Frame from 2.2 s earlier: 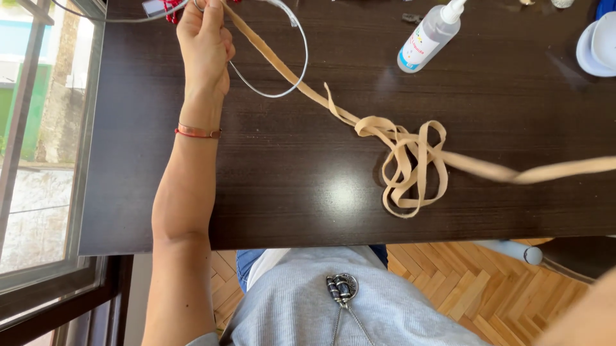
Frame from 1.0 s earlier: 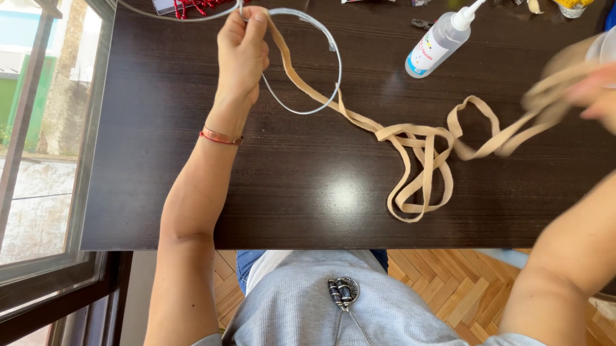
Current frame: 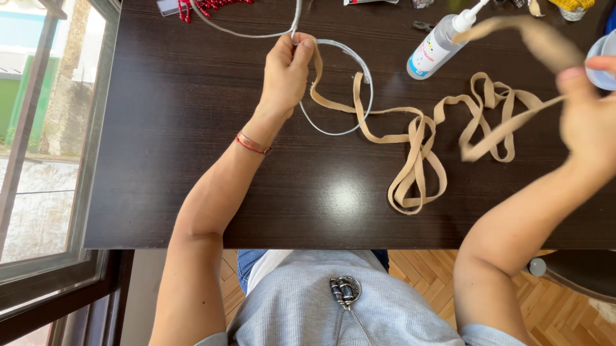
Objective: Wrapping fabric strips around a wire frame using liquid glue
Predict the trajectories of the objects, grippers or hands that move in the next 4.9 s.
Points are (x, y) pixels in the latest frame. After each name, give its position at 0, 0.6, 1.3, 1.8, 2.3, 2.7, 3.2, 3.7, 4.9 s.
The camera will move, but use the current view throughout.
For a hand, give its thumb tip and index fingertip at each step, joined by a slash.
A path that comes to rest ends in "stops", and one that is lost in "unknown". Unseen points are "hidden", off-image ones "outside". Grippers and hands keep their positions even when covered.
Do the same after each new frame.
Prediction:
double-loop silver wire frame: (294, 37) (347, 53) (349, 65) (352, 69) (369, 80) (362, 75) (358, 88) (366, 95) (319, 42)
beige fabric strip: (409, 144) (395, 180) (390, 144) (387, 141) (384, 148) (389, 143) (388, 143) (382, 145) (383, 156)
left hand: (308, 40)/(313, 47) (360, 63)/(364, 68) (352, 71)/(363, 82) (351, 77)/(364, 83) (375, 85)/(379, 69) (374, 78)/(355, 92) (361, 71)/(365, 103) (364, 96)/(382, 53) (343, 42)/(348, 49)
right hand: (571, 71)/(588, 63) (364, 72)/(365, 50) (365, 80)/(367, 70) (370, 81)/(368, 76) (382, 82)/(376, 83) (370, 85)/(376, 77) (370, 94)/(371, 88) (386, 86)/(384, 82) (374, 82)/(363, 80)

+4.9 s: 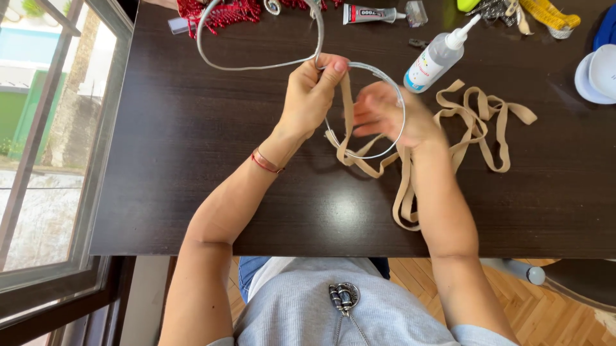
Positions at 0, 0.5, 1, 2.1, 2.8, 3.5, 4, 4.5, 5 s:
double-loop silver wire frame: (319, 62) (207, 17) (196, 23) (316, 62) (339, 78) (362, 80) (357, 92) (353, 98) (362, 91)
beige fabric strip: (380, 168) (333, 102) (418, 124) (376, 138) (369, 134) (375, 133) (375, 137) (372, 136) (418, 160)
left hand: (341, 62)/(345, 68) (227, 4)/(224, 23) (210, 16)/(213, 28) (337, 58)/(344, 68) (345, 69)/(359, 81) (347, 77)/(347, 87) (357, 81)/(344, 101) (354, 80)/(351, 116) (372, 93)/(382, 72)
right hand: (370, 99)/(360, 97) (524, 58)/(507, 46) (558, 99)/(569, 89) (363, 104)/(376, 81) (357, 93)/(361, 69) (382, 84)/(380, 82) (373, 97)/(371, 90) (373, 97)/(372, 90) (379, 88)/(374, 90)

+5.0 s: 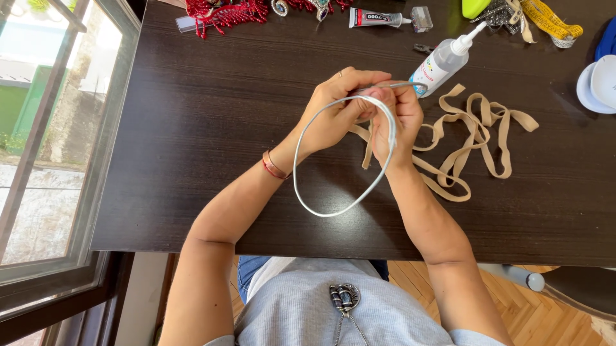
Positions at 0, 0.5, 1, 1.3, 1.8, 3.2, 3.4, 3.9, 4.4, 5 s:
double-loop silver wire frame: (366, 94) (315, 56) (330, 67) (228, 21) (251, 21) (347, 79) (348, 79) (372, 77) (360, 81) (358, 92)
beige fabric strip: (420, 163) (383, 141) (369, 142) (367, 113) (378, 126) (439, 138) stops
left hand: (375, 96)/(386, 76) (341, 57)/(348, 64) (353, 69)/(360, 72) (249, 10)/(237, 29) (264, 10)/(264, 26) (344, 61)/(369, 70) (347, 63)/(354, 75) (359, 81)/(357, 83) (360, 75)/(347, 89) (359, 78)/(355, 112)
right hand: (382, 91)/(378, 93) (446, 69)/(443, 58) (368, 94)/(356, 86) (484, 73)/(467, 64) (482, 87)/(510, 54) (368, 90)/(369, 67) (373, 87)/(368, 78) (393, 79)/(386, 85) (381, 89)/(373, 85) (379, 94)/(379, 87)

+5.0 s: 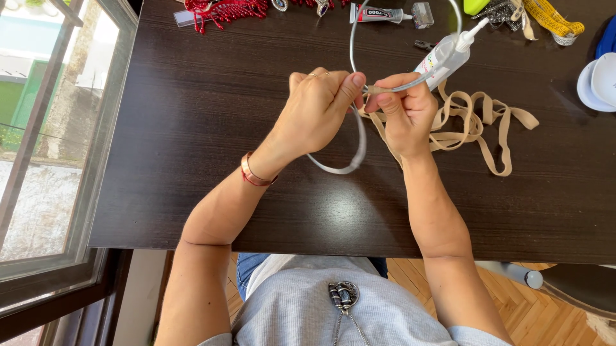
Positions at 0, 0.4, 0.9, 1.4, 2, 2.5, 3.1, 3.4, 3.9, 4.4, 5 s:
double-loop silver wire frame: (360, 90) (372, 92) (377, 80) (356, 68) (356, 69) (356, 69) (345, 66) (330, 60) (330, 62) (256, 15) (342, 69)
beige fabric strip: (441, 136) (441, 137) (444, 137) (434, 138) (431, 137) (431, 137) (427, 134) (429, 135) (364, 142) (386, 122) (353, 161)
left hand: (361, 76)/(357, 111) (381, 105)/(384, 70) (372, 86)/(386, 70) (357, 67)/(366, 72) (365, 78)/(376, 72) (368, 77)/(377, 74) (362, 74)/(368, 72) (349, 63)/(353, 65) (355, 65)/(360, 68) (283, 10)/(292, 19) (364, 72)/(370, 79)
right hand: (381, 93)/(381, 85) (404, 84)/(399, 79) (402, 80)/(392, 90) (379, 78)/(365, 81) (385, 78)/(375, 95) (384, 81)/(370, 104) (368, 84)/(360, 85) (356, 109)/(359, 76) (369, 116)/(350, 96) (478, 75)/(484, 68) (372, 83)/(367, 54)

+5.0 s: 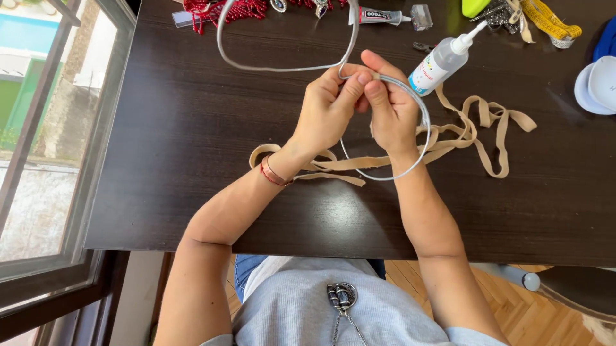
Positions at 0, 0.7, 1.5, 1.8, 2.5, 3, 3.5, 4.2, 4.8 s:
double-loop silver wire frame: (342, 71) (348, 76) (351, 75) (361, 67) (377, 58) (374, 58) (385, 50) (366, 97) (350, 95)
beige fabric strip: (351, 163) (347, 170) (332, 161) (334, 168) (327, 133) (343, 75) (299, 160) (287, 162) (298, 171)
left hand: (364, 75)/(370, 82) (345, 59)/(350, 55) (360, 78)/(335, 65) (361, 131)/(355, 143) (271, 48)/(248, 13) (328, 126)/(314, 145) (295, 78)/(281, 50) (366, 75)/(387, 66) (367, 96)/(378, 76)
right hand: (371, 86)/(367, 56) (380, 85)/(376, 75) (379, 75)/(372, 82) (389, 68)/(381, 77) (402, 60)/(393, 66) (398, 60)/(390, 67) (408, 57)/(399, 63) (377, 81)/(376, 97) (377, 90)/(368, 92)

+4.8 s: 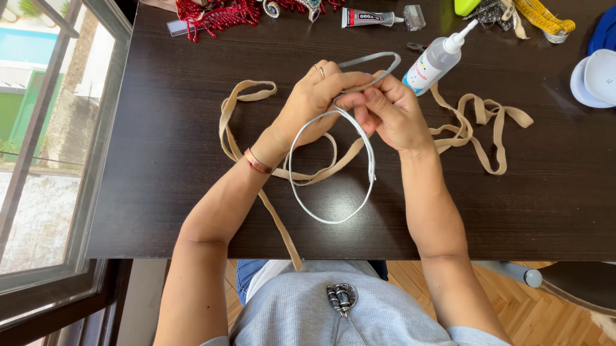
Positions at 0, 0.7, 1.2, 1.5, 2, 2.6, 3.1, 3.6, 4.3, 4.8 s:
double-loop silver wire frame: (342, 98) (285, 55) (293, 59) (154, 27) (226, 19) (281, 52) (317, 74) (326, 78) (338, 75) (328, 89)
beige fabric strip: (294, 175) (292, 174) (301, 160) (344, 50) (332, 142) (341, 114) (346, 140) stops
left hand: (359, 98)/(368, 78) (323, 47)/(323, 52) (328, 57)/(329, 58) outside/(134, 28) (261, 12)/(261, 22) (318, 43)/(320, 54) (350, 71)/(351, 80) (329, 50)/(330, 68) (344, 65)/(321, 82) (333, 66)/(324, 105)
right hand: (369, 92)/(360, 94) (412, 75)/(408, 59) (361, 93)/(358, 87) (607, 83)/(610, 73) (367, 96)/(377, 74) (378, 100)/(383, 102) (354, 86)/(348, 60) (354, 89)/(356, 68) (360, 82)/(352, 82) (357, 91)/(356, 87)

